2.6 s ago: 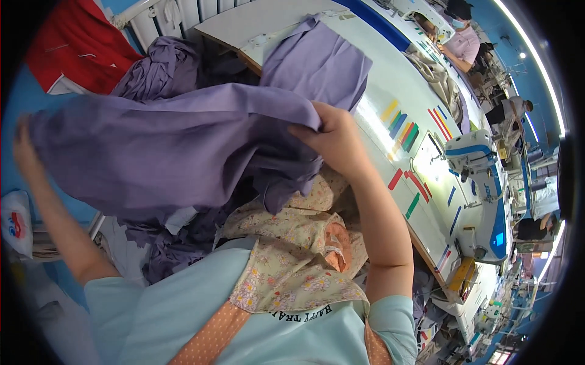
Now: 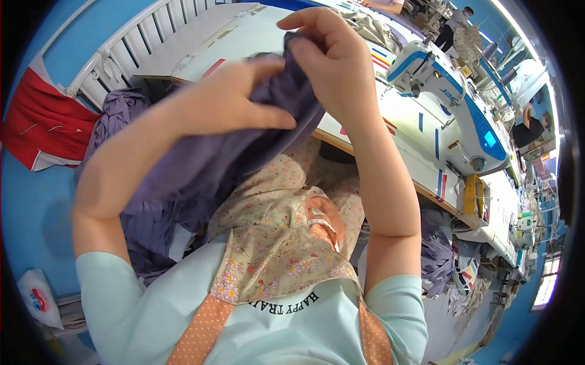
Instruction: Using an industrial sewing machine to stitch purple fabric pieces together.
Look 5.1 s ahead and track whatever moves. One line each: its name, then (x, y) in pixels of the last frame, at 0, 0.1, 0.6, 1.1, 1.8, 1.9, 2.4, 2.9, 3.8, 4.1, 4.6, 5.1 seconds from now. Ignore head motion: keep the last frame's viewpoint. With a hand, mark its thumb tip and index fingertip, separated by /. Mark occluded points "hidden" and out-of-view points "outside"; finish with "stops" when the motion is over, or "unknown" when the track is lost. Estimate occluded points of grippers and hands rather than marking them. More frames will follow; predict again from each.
purple fabric garment: (233, 141) (249, 147) (217, 100) (228, 105) (273, 168) (275, 161) (292, 181) (305, 179) (319, 125) (339, 119) (305, 129) (320, 134)
left hand: (279, 114)/(288, 78) (268, 116)/(274, 98) (134, 45)/(146, 24) outside (356, 84)/(364, 97) (354, 73)/(356, 90) (375, 114)/(368, 126) (366, 155)/(361, 148) (225, 3)/outside outside (249, 54)/(246, 53) (354, 124)/(367, 113)
right hand: (302, 45)/(298, 30) (291, 65)/(294, 42) (327, 80)/(330, 80) (397, 156)/(392, 147) (292, 154)/(298, 142) (303, 156)/(299, 147) (346, 163)/(363, 154) (371, 168)/(368, 158) (475, 153)/(477, 144) (451, 200)/(461, 190) (369, 125)/(377, 115) (376, 131)/(377, 124)

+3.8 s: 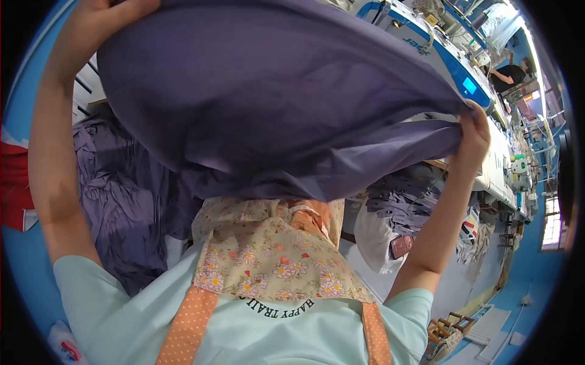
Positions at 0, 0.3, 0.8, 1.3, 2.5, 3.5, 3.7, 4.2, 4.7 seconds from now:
purple fabric garment: (261, 109) (275, 99) (264, 111) (279, 112) (290, 106) (296, 100) (298, 101) (291, 89) (275, 99)
left hand: (135, 13)/(140, 6) (88, 4)/outside (192, 48)/(190, 48) (315, 94)/(327, 79) (330, 96)/(335, 86) (333, 77)/(335, 73) (335, 77)/(342, 69) (359, 125)/(359, 128) (344, 128)/(348, 136)
right hand: (455, 104)/(456, 94) (437, 161)/(446, 148) (333, 91)/(340, 78) (341, 96)/(341, 88) (340, 77)/(339, 76) (338, 93)/(341, 82) (350, 87)/(351, 81) (372, 107)/(374, 93) (386, 178)/(384, 173)

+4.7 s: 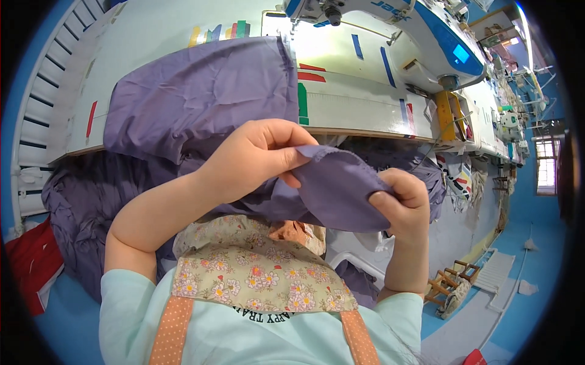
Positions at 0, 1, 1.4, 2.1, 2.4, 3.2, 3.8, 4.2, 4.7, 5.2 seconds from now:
purple fabric garment: (210, 128) (212, 129) (211, 126) (210, 113) (206, 114) (199, 115) (206, 94) (246, 118) stops
left hand: (304, 146)/(311, 151) (259, 164)/(266, 163) (261, 162)/(263, 163) (251, 142)/(256, 139) (252, 142)/(259, 136) (249, 173)/(266, 153) (282, 107)/(307, 89) (271, 75)/(289, 58) (272, 89)/(290, 65) (277, 89)/(297, 56)
right hand: (364, 197)/(361, 189) (330, 178)/(327, 173) (326, 176)/(320, 169) (304, 180)/(302, 177) (283, 190)/(280, 185) (293, 171)/(293, 158) (321, 93)/(321, 88) (305, 63)/(307, 59) (300, 58)/(305, 59) (298, 55)/(303, 59)

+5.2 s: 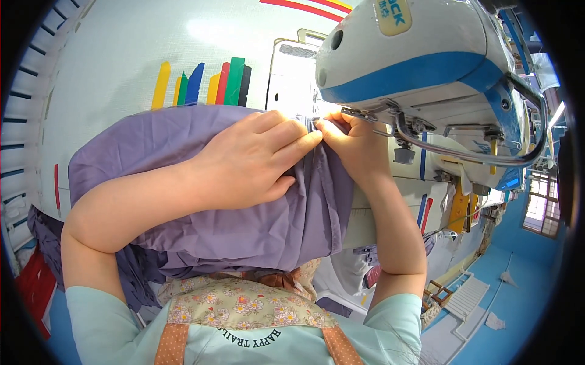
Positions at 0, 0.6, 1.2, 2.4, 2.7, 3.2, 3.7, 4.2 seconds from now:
purple fabric garment: (238, 219) (239, 216) (238, 214) (234, 213) (234, 211) (236, 203) stops
left hand: (280, 179)/(318, 140) (279, 177)/(306, 147) (284, 173)/(314, 138) (283, 168)/(313, 139) (283, 169)/(311, 141) (287, 163)/(316, 134) (292, 152)/(313, 128) (283, 150)/(316, 129)
right hand: (317, 121)/(322, 123) (316, 121)/(324, 124) (316, 121)/(324, 124) (341, 176)/(344, 153) (348, 153)/(334, 131) (330, 138)/(320, 121) (333, 131)/(324, 112) (336, 133)/(322, 112)

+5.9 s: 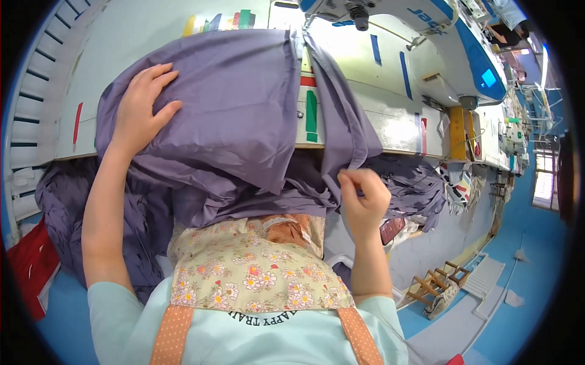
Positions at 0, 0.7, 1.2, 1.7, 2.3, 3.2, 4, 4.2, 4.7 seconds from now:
purple fabric garment: (233, 141) (247, 137) (259, 128) (266, 110) (220, 111) (243, 141) (245, 139) (243, 137) (243, 128)
left hand: (169, 101)/(173, 71) (179, 108)/(187, 83) (355, 162)/(357, 154) (385, 126)/(393, 122) (310, 117)/(323, 105) (274, 109)/(293, 100) (273, 110)/(297, 98) (274, 109)/(296, 99) (279, 101)/(299, 91)
right hand: (354, 178)/(357, 176) (410, 136)/(410, 132) (439, 152)/(436, 145) (413, 159)/(428, 145) (329, 122)/(329, 105) (315, 131)/(309, 121) (311, 136)/(305, 124) (311, 135)/(305, 124) (316, 125)/(309, 114)

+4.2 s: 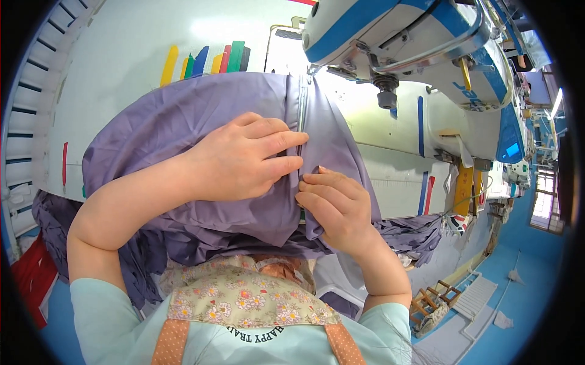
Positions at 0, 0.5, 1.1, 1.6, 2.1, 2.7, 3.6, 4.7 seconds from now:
purple fabric garment: (233, 205) (233, 196) (239, 178) (239, 174) (238, 174) (243, 155) (244, 155) (246, 175)
left hand: (268, 171)/(293, 163) (274, 161)/(297, 154) (282, 140)/(303, 132) (275, 137)/(297, 132) (277, 139)/(296, 130) (284, 114)/(304, 103) (283, 108)/(300, 100) (304, 121)/(307, 105)
right hand: (307, 206)/(301, 195) (313, 195)/(306, 184) (320, 173)/(314, 161) (327, 160)/(318, 143) (316, 160)/(309, 148) (331, 140)/(316, 121) (332, 137)/(314, 118) (327, 108)/(325, 102)

